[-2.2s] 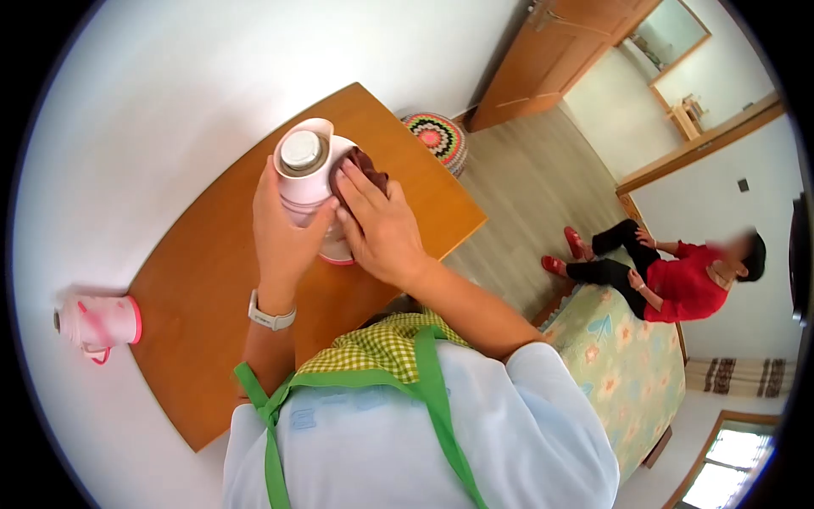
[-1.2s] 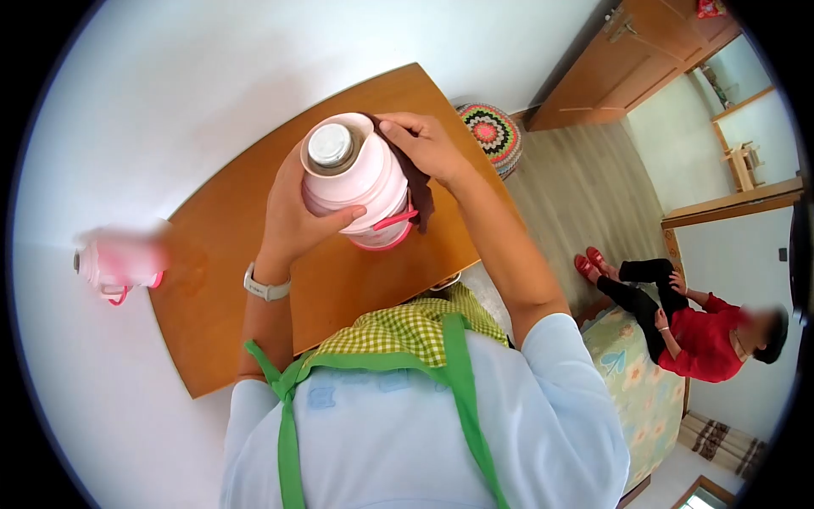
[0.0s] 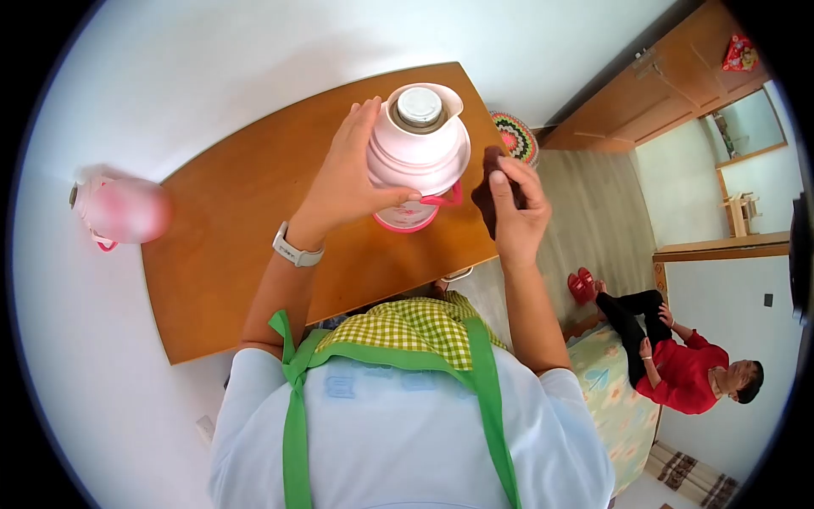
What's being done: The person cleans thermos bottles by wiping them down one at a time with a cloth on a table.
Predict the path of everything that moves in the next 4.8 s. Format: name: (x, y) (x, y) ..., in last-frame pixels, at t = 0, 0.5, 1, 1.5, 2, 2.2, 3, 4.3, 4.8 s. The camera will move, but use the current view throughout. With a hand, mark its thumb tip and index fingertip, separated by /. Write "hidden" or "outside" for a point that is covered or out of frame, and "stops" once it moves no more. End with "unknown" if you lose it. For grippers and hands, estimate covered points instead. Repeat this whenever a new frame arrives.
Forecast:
pink thermos with silver stopper: (415, 159) (433, 135) (434, 141) (423, 153) (422, 150) (422, 149) (407, 155) (434, 161) (431, 132)
dark brown cloth: (491, 191) (460, 182) (442, 152) (473, 173) (460, 168) (464, 174) (462, 141) (459, 172) (466, 140)
left hand: (412, 178)/(381, 100) (413, 170)/(398, 104) (407, 181)/(390, 112) (413, 185)/(381, 114) unknown
right hand: (489, 172)/(494, 158) (384, 161)/(382, 143) (423, 176)/(424, 156) (411, 95)/(411, 92) (459, 154)/(459, 146) (457, 170)/(461, 159) (431, 92)/(416, 100) (454, 145)/(459, 136) (463, 134)/(466, 122)

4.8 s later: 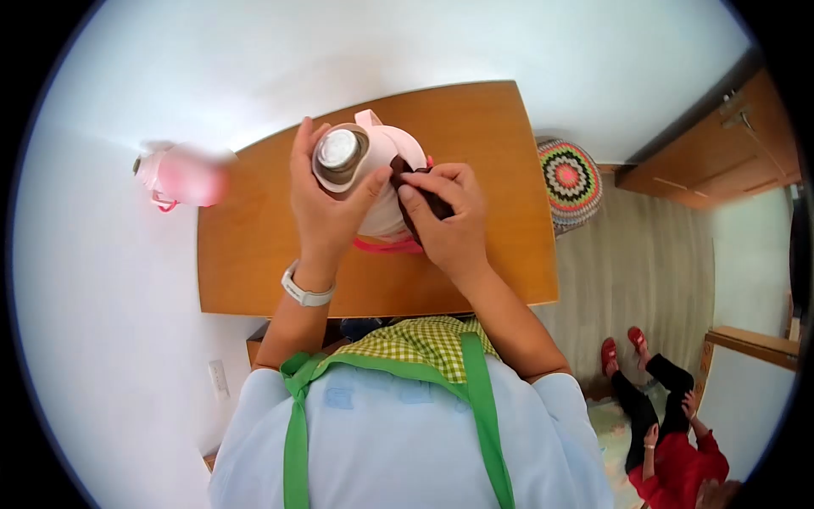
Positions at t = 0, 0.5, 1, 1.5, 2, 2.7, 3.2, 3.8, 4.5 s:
pink thermos with silver stopper: (375, 188) (374, 194) (381, 194) (399, 196) (394, 199) (399, 191) (398, 196) stops
dark brown cloth: (417, 197) (430, 179) (421, 134) (495, 196) (464, 208) (467, 202) (439, 159) (430, 135) (448, 120)
left hand: (390, 170)/(316, 121) (379, 162)/(322, 121) (390, 166)/(334, 119) (404, 172)/(343, 108) (401, 168)/(330, 117) (404, 180)/(328, 112) (402, 183)/(363, 132) stops
right hand: (415, 190)/(422, 175) (350, 131)/(357, 128) (416, 142)/(419, 140) (505, 158)/(489, 158) (447, 175)/(445, 178) (464, 163)/(458, 169) (423, 144)/(413, 134) (420, 125)/(411, 118) (415, 92)/(404, 101)

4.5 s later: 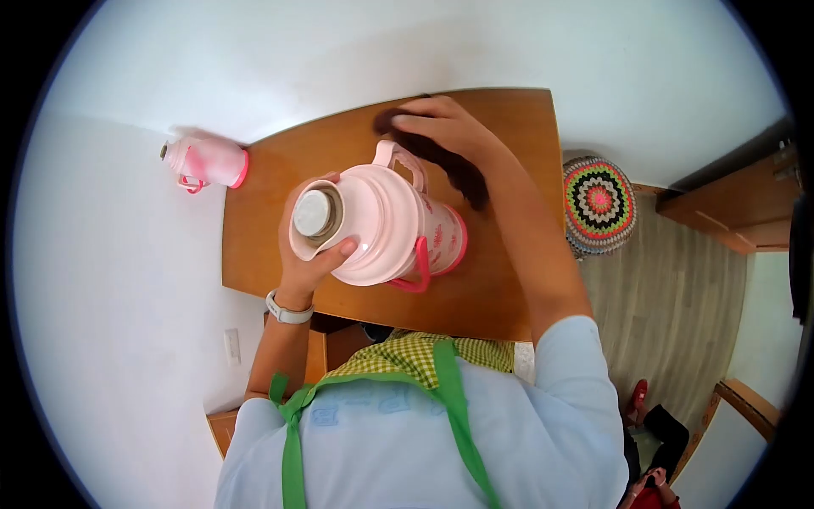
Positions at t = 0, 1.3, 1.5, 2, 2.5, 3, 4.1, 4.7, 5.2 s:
pink thermos with silver stopper: (385, 225) (341, 215) (326, 182) (319, 155) stops
pink thermos with brownish stopper: (207, 160) (207, 160) (207, 160) (207, 160) (203, 163) (201, 196) (271, 236) (251, 242) (250, 239)
dark brown cloth: (439, 153) (431, 278) (416, 256) (434, 246) (412, 258) (380, 258) (263, 294) (273, 253) (238, 237)
left hand: (357, 238)/(328, 176) (319, 201)/(296, 161) (301, 148)/(288, 125) (255, 167)/(235, 135) (193, 172)/(195, 176) (193, 206)/(196, 207) (267, 267)/(270, 268) (248, 272)/(222, 247) (257, 269)/(223, 249)
right hand: (400, 120)/(391, 128) (434, 220)/(430, 216) (416, 188)/(407, 189) (444, 195)/(435, 200) (412, 262)/(419, 239) (384, 250)/(388, 245) (255, 274)/(252, 260) (228, 195)/(236, 183) (238, 255)/(234, 235)

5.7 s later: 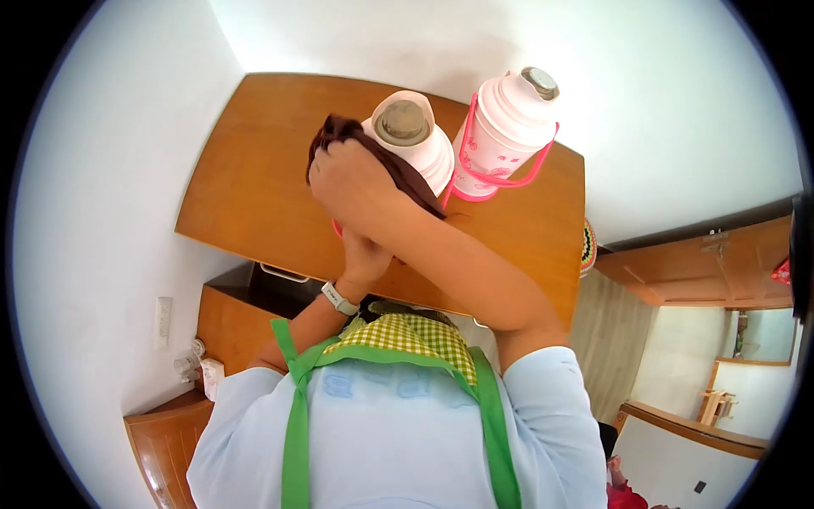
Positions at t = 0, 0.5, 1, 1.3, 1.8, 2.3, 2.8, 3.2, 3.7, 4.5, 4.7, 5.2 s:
pink thermos with brownish stopper: (407, 155) (358, 158) (334, 169) (331, 173) (357, 153) (372, 160) (349, 162) (343, 160) (349, 160) (353, 161) (368, 153) (374, 154)
dark brown cloth: (375, 159) (365, 173) (363, 177) (410, 197) (404, 186) (412, 229) (358, 192) (361, 200) (341, 188) (379, 206) (340, 181) (435, 209)
left hand: (399, 227)/(379, 192) (398, 217)/(352, 177) (392, 212)/(340, 172) (396, 210)/(339, 171) (394, 208)/(340, 164) (396, 214)/(340, 165) (399, 222)/(383, 185) (395, 221)/(362, 176) (394, 224)/(390, 204) (394, 224)/(352, 174) (402, 224)/(387, 189) (395, 207)/(351, 165)
right hand: (333, 189)/(325, 172) (380, 203)/(350, 179) (394, 203)/(367, 181) (421, 182)/(431, 144) (392, 161)/(415, 102) (431, 237)/(420, 210) (372, 199)/(351, 178) (384, 209)/(365, 195) (369, 195)/(342, 178) (392, 205)/(373, 176) (354, 186)/(343, 155) (470, 179)/(464, 150)

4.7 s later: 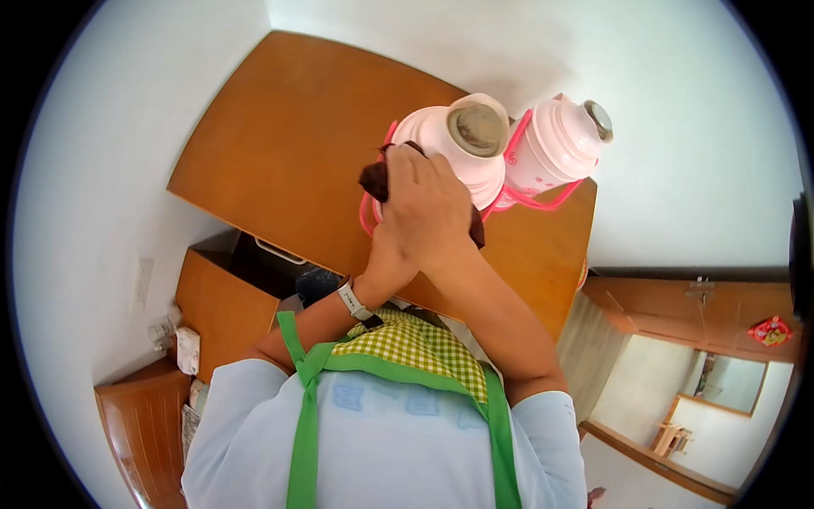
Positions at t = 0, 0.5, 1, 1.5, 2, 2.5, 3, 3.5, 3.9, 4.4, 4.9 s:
dark brown cloth: (388, 178) (475, 224) (474, 206) (481, 210) (435, 223) (481, 228) (445, 219) (482, 220) (477, 228) (481, 208) (468, 208)
left hand: (437, 233)/(427, 192) (439, 217)/(397, 160) (443, 217)/(407, 155) (431, 210)/(396, 161) (446, 221)/(405, 161) (448, 212)/(406, 151) (443, 222)/(404, 158) (441, 213)/(399, 157) (438, 213)/(403, 159) (447, 213)/(400, 157) (447, 242)/(441, 200)
right hand: (401, 186)/(399, 151) (515, 201)/(519, 172) (463, 207)/(484, 192) (513, 153)/(516, 150) (436, 232)/(449, 229) (490, 204)/(502, 195) (443, 225)/(456, 222) (510, 176)/(511, 162) (496, 188)/(505, 183) (485, 183)/(501, 164) (394, 157)/(396, 148)

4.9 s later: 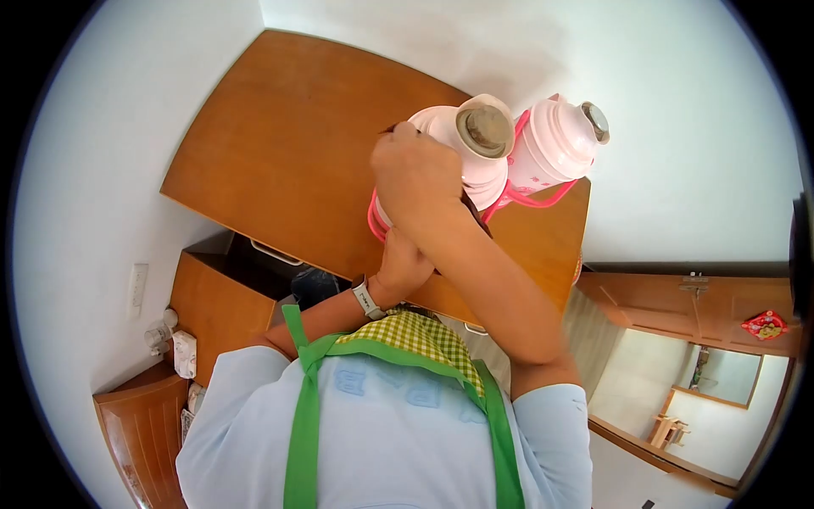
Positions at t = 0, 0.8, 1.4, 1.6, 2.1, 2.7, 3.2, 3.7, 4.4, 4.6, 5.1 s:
pink thermos with brownish stopper: (452, 163) (444, 167) (442, 161) (442, 165) (441, 164) (444, 166) (446, 166) (450, 159) (446, 159) (429, 160) (451, 164)
dark brown cloth: (468, 210) (435, 257) (429, 268) (409, 174) (410, 147) (469, 245) (469, 246) (404, 175) (481, 250) (550, 280) (538, 290)
left hand: (446, 243)/(440, 202) (447, 232)/(443, 209) (446, 230)/(440, 195) (447, 232)/(425, 183) (445, 229)/(393, 171) (441, 214)/(395, 161) (430, 207)/(396, 145) (423, 221)/(412, 172) (402, 191)/(401, 133) (377, 174)/(393, 119) (405, 167)/(396, 99)
right hand: (394, 160)/(396, 151) (396, 166)/(393, 154) (402, 187)/(402, 175) (411, 197)/(415, 169) (394, 171)/(414, 131) (501, 214)/(494, 185) (486, 225)/(495, 196) (405, 200)/(403, 182) (540, 236)/(540, 216) (606, 263)/(594, 230) (600, 282)/(587, 246)

